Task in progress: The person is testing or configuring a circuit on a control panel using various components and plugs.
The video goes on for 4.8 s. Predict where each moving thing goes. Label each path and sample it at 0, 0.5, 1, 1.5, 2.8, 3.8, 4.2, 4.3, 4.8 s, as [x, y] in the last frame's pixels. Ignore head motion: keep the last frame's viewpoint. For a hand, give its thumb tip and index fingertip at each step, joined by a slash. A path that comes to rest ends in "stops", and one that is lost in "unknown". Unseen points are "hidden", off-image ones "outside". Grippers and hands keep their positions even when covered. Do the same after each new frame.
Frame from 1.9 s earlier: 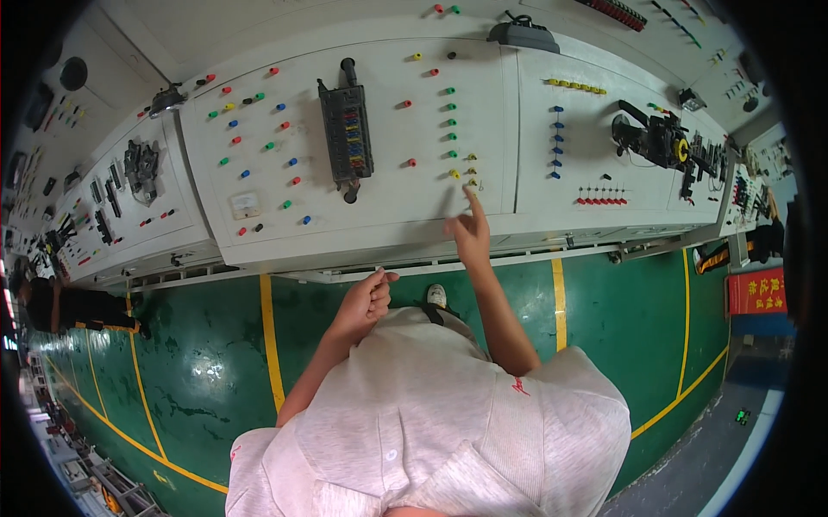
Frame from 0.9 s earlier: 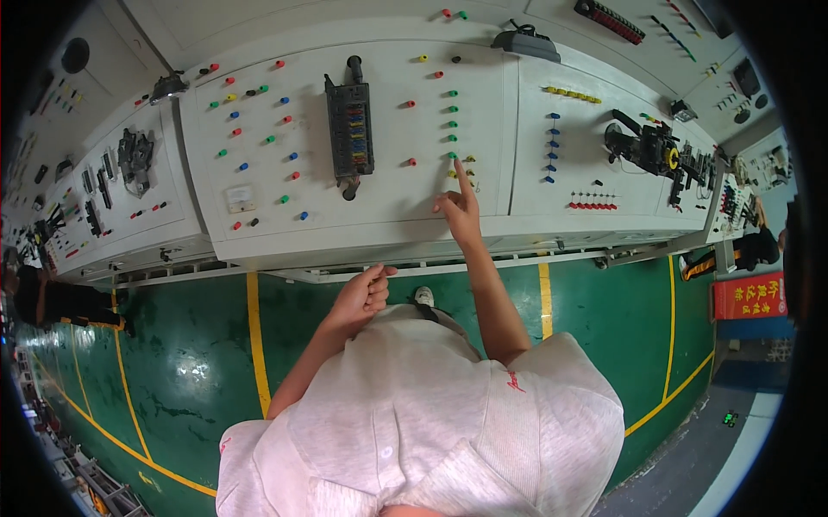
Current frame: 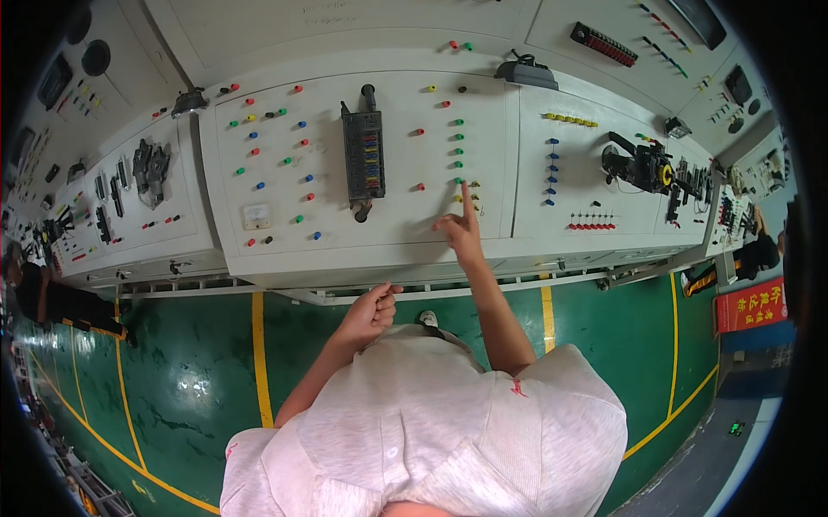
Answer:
yellow terminal cap: hidden hidden hidden hidden hidden [383, 303] [483, 183] [478, 185] [486, 183]
left hand: [386, 284]/[398, 293] [389, 287]/[400, 296] [389, 285]/[395, 295] [389, 286]/[396, 295] [375, 278]/[389, 285] [392, 292]/[396, 287] [382, 283]/[376, 299] stops
right hand: [447, 227]/[462, 191] [445, 225]/[467, 194] [437, 230]/[463, 194] [429, 234]/[448, 205] [465, 194]/[474, 194] [397, 297]/[394, 291] [485, 188]/[490, 182] [483, 189]/[488, 184] [487, 182]/[494, 181]

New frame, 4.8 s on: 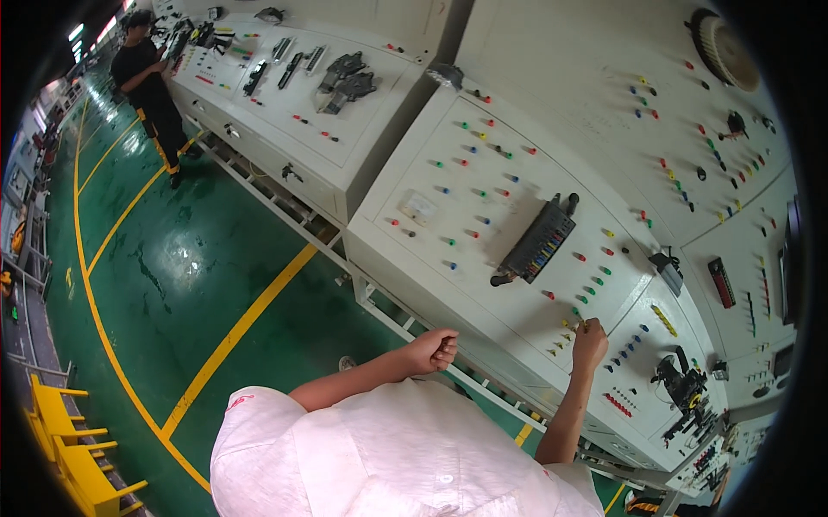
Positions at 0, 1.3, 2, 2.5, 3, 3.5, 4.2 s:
left hand: [457, 334]/[445, 343] [420, 319]/[408, 328] [409, 327]/[397, 336] [409, 325]/[397, 335] [412, 327]/[400, 336] [415, 334]/[403, 345] [446, 350]/[437, 362]

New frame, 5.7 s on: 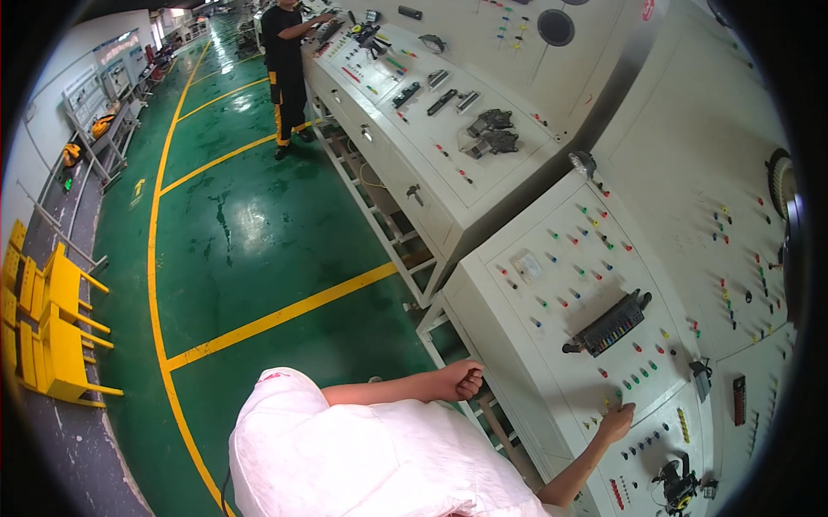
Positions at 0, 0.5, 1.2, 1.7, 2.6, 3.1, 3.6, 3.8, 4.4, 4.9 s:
right hand: [624, 400]/[622, 411] [625, 399]/[631, 403] [623, 402]/[635, 403] [625, 401]/[638, 403] [625, 400]/[634, 402] [624, 399]/[630, 402] [622, 395]/[620, 407] stops

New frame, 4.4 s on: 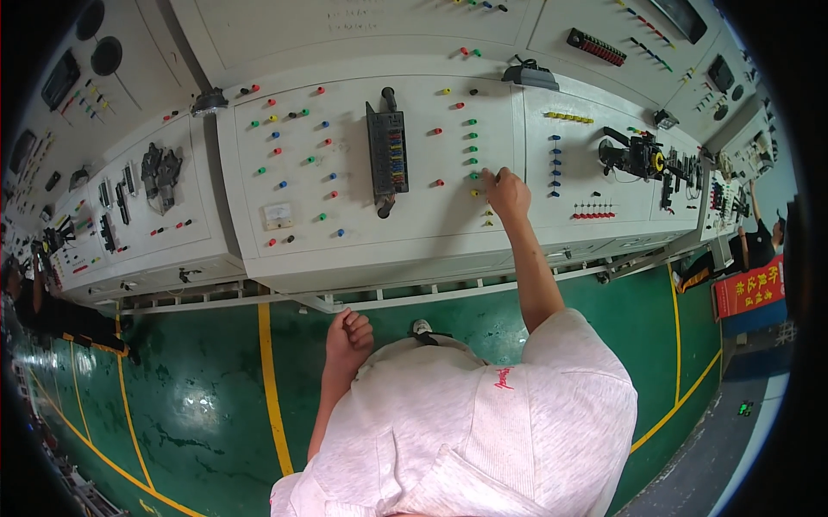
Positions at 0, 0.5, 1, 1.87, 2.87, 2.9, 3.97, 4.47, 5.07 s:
yellow terminal cap: hidden hidden hidden hidden [372, 319] [376, 315] [496, 194] stops
left hand: [350, 308]/[347, 324] [355, 308]/[351, 325] [356, 307]/[352, 322] [362, 306]/[358, 320] [383, 313]/[391, 297] [386, 315]/[392, 297] [395, 286]/[392, 303] unknown
right hand: [489, 173]/[500, 181] [490, 178]/[500, 182] [488, 178]/[499, 182] [490, 179]/[500, 184] [383, 321]/[381, 312] [385, 318]/[382, 310] [496, 198]/[500, 193] [493, 196]/[498, 193] [491, 193]/[498, 196]

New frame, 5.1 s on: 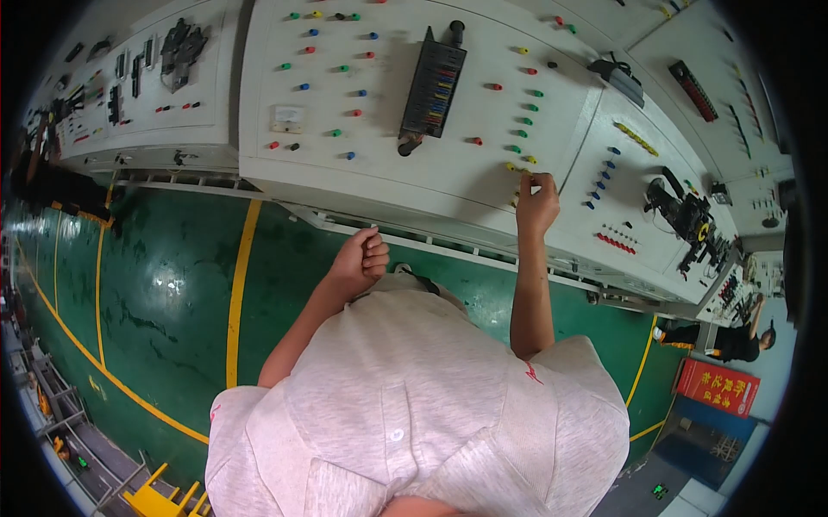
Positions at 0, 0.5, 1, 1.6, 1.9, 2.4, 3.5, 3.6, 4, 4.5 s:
left hand: [378, 230]/[367, 247] [377, 235]/[366, 252] [374, 234]/[364, 251] [365, 232]/[355, 250] [360, 230]/[350, 248] [356, 242]/[343, 257] [358, 235]/[345, 250] [362, 233]/[349, 247] unknown
right hand: [529, 176]/[535, 182] [536, 166]/[540, 188] [537, 169]/[544, 185] [533, 172]/[545, 173] [532, 177]/[543, 178] [518, 197]/[535, 185] [506, 193]/[524, 176] [512, 194]/[527, 182] [517, 196]/[536, 176] [519, 200]/[531, 185]

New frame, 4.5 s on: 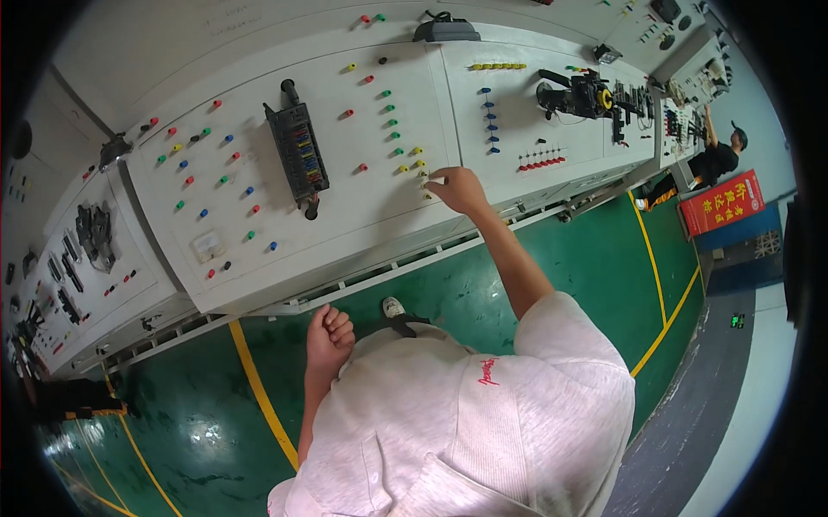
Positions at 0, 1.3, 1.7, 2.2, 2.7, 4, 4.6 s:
right hand: [428, 188]/[431, 168] [426, 157]/[440, 154] [433, 140]/[444, 144] [421, 133]/[433, 133] [413, 138]/[423, 138] [460, 322]/[462, 322] [457, 330]/[457, 329]

